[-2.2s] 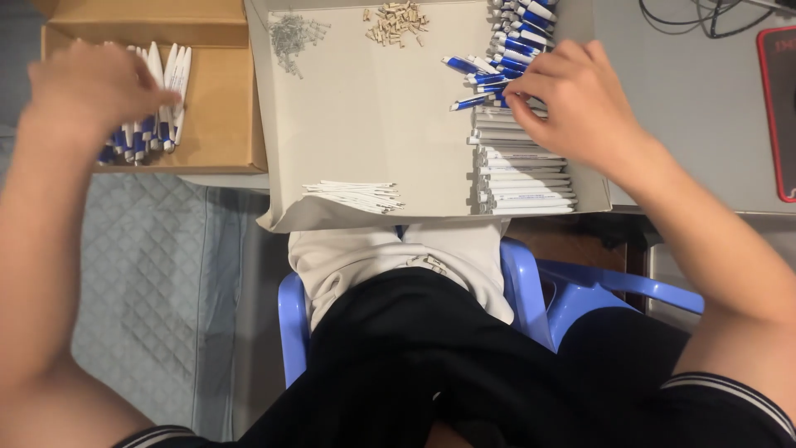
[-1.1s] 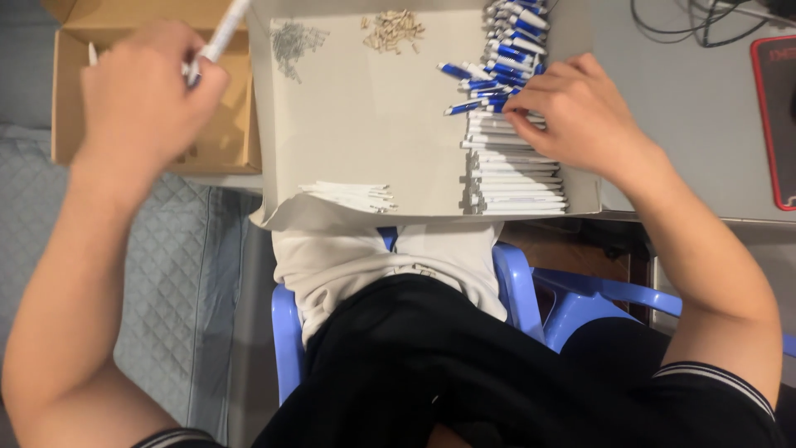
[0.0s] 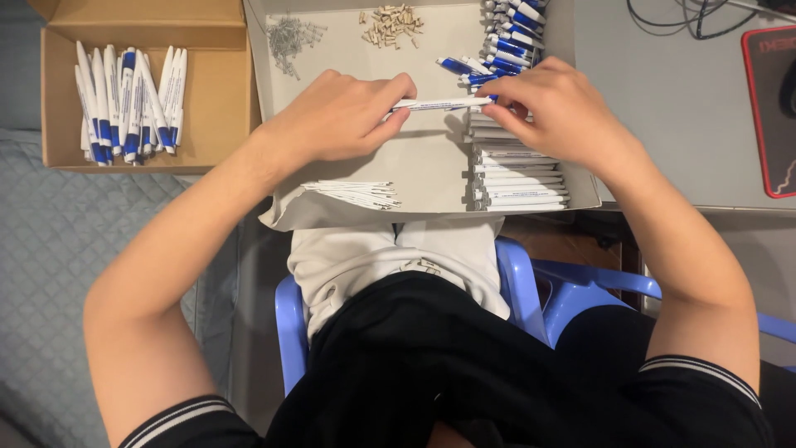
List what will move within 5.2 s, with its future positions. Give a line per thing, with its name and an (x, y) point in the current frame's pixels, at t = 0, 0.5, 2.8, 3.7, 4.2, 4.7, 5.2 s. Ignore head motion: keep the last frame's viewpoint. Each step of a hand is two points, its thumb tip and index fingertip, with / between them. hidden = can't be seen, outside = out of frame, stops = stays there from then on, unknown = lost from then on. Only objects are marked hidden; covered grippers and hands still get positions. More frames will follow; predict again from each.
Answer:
white pen with blue top (white barrel): (438, 105) (438, 112) hidden (445, 121) stops
left hand: (402, 110)/(399, 100) (405, 118)/(403, 107) (401, 124)/(351, 149) (399, 123)/(391, 149) (402, 127)/(406, 116) (402, 120)/(404, 128) (402, 125)/(405, 129)
right hand: (487, 109)/(481, 98) (480, 115)/(489, 119) (484, 126)/(486, 147) (497, 112)/(501, 135) (500, 108)/(502, 134) (493, 105)/(507, 139) (495, 110)/(494, 131)

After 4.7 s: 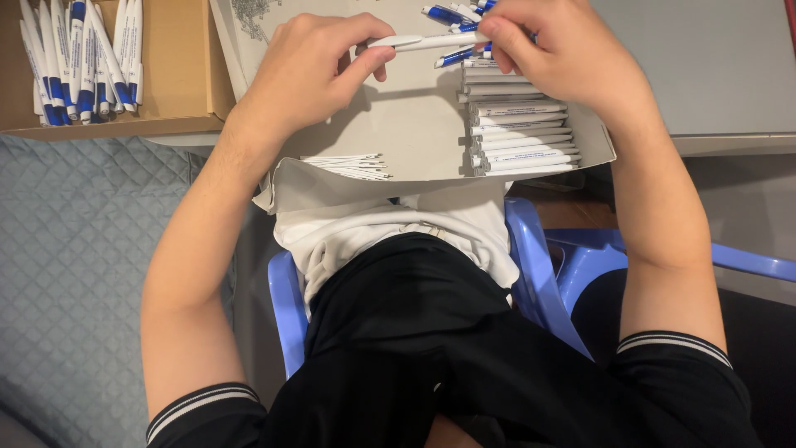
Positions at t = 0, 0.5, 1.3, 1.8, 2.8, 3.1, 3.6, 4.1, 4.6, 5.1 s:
white pen with blue top (white barrel): (430, 42) (431, 45) (430, 51) (440, 47) (432, 26) (437, 25) (435, 33) (434, 39) stops
left hand: (382, 48)/(386, 60) (383, 55)/(388, 62) (388, 61)/(390, 61) (387, 59)/(393, 69) (377, 28)/(390, 17) (376, 29)/(390, 20) (377, 39)/(395, 26) (377, 52)/(396, 34) (377, 55)/(395, 39) (377, 55)/(394, 41)
right hand: (491, 26)/(508, 68) (493, 32)/(493, 61) (487, 41)/(490, 65) (479, 47)/(473, 40) (480, 23)/(474, 40) (485, 24)/(471, 24) (488, 26)/(486, 43) (492, 21)/(491, 46) (488, 23)/(492, 53) (486, 41)/(477, 32)

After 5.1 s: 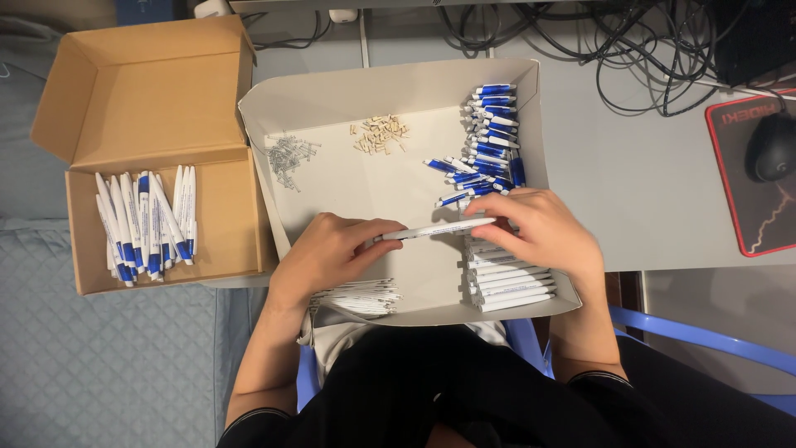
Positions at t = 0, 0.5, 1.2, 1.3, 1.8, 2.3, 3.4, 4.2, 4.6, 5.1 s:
white pen with blue top (white barrel): (440, 228) (440, 229) (441, 229) (443, 229) (449, 227) (450, 231) (494, 221) (487, 212) stops
blue pen top with white clip: hidden hidden hidden hidden hidden hidden (388, 216) (355, 167) (439, 171) (505, 173)
left hand: (394, 243)/(406, 232) (396, 243)/(407, 234) (392, 243)/(401, 241) (392, 242)/(400, 243) (394, 238)/(390, 254) (393, 239)/(380, 270) (376, 221)/(389, 209) (346, 183)/(351, 168) (424, 180)/(431, 169) (487, 182)/(494, 167)
right hand: (475, 225)/(468, 216) (474, 228)/(469, 221) (478, 223)/(468, 222) (480, 223)/(469, 223) (483, 222)/(475, 226) (485, 223)/(474, 223) (517, 225)/(513, 219) (509, 220)/(504, 216) (513, 219)/(507, 217) (517, 217)/(509, 215)

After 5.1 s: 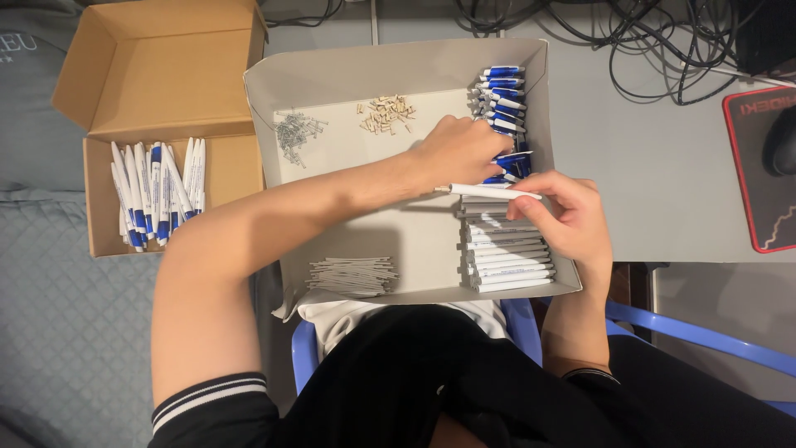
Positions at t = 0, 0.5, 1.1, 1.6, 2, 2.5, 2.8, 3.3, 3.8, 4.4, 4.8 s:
white pen with blue top (white barrel): (493, 192) (491, 189) (482, 189) (482, 190) (485, 190) (476, 205) (478, 222) (484, 220) (489, 215) stops
thin white ink refill: hidden hidden (436, 186) (435, 189) (436, 186) (427, 205) (421, 217) (411, 237) (385, 250) (389, 243) (357, 260)
left hand: (491, 167)/(500, 153) (452, 193)/(475, 161) (391, 164)/(391, 152) (322, 124)/(314, 130) (376, 118)/(396, 93) (419, 201)/(402, 212) (413, 223)/(409, 233) (369, 250)/(381, 243) (353, 255)/(361, 259) (347, 247)/(359, 253) (334, 257)/(338, 264)
right hand: (517, 198)/(509, 197) (514, 196)/(507, 190) (508, 194)/(498, 191) (508, 194)/(502, 193) (509, 195)/(505, 193) (497, 205)/(486, 190) (485, 221)/(463, 209) (495, 216)/(473, 214) (498, 213)/(474, 209) stops

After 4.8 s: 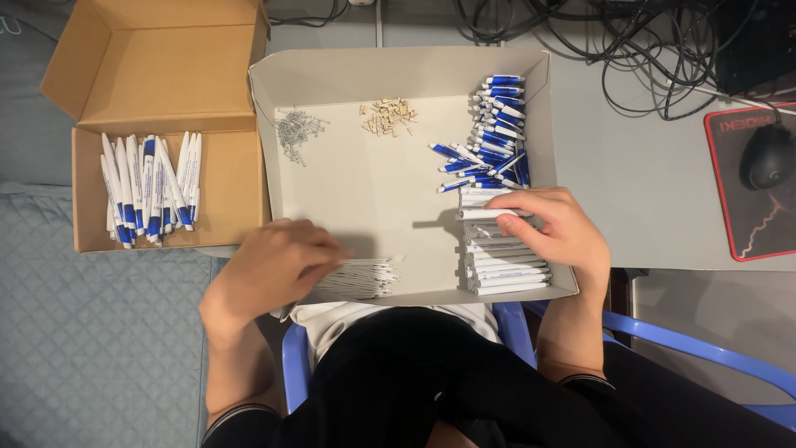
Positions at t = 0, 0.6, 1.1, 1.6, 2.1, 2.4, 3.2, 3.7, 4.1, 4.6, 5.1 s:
white pen with blue top (white barrel): (491, 213) (486, 224) (469, 246) (467, 244) (498, 260) (501, 278) hidden hidden hidden hidden hidden
white pen with blue top: (173, 184) (173, 184) (173, 184) (173, 184) (173, 184) (173, 184) (173, 184) (185, 175) (171, 160) (334, 206) (383, 190)
left hand: (338, 257)/(342, 265) (387, 258)/(409, 231) (427, 258)/(437, 251) (413, 252)/(418, 256) (320, 141)/(321, 155) (313, 133)/(315, 146) (164, 133)/(147, 137) (190, 191)/(175, 211) (173, 186)/(170, 201) (319, 220)/(320, 211) (360, 206)/(366, 197)
right hand: (502, 214)/(481, 208) (495, 225)/(476, 219) (478, 249)/(462, 244) (478, 246)/(462, 241) (507, 263)/(503, 261) (520, 286)/(520, 283) (493, 275)/(512, 270) (503, 232)/(528, 252) (505, 224)/(529, 246) (512, 227)/(511, 231) (522, 222)/(512, 215)

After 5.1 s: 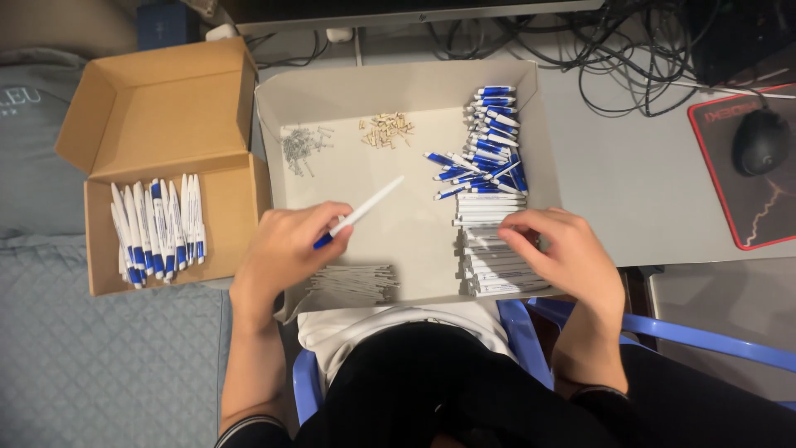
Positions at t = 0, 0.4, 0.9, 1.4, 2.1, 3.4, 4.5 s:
white pen with blue top: (358, 212) (409, 235) (426, 244) (423, 248) (430, 243) stops
left hand: (346, 227)/(351, 219) (389, 249)/(401, 237) (401, 261)/(407, 247) (401, 265)/(406, 249) (387, 256)/(396, 248) (387, 256)/(399, 242) (390, 251)/(399, 241)
right hand: (505, 229)/(495, 223) (473, 254)/(454, 216) (473, 253)/(469, 251) (473, 245)/(469, 254) (475, 246)/(474, 250) (478, 240)/(482, 257) (478, 244)/(474, 247)

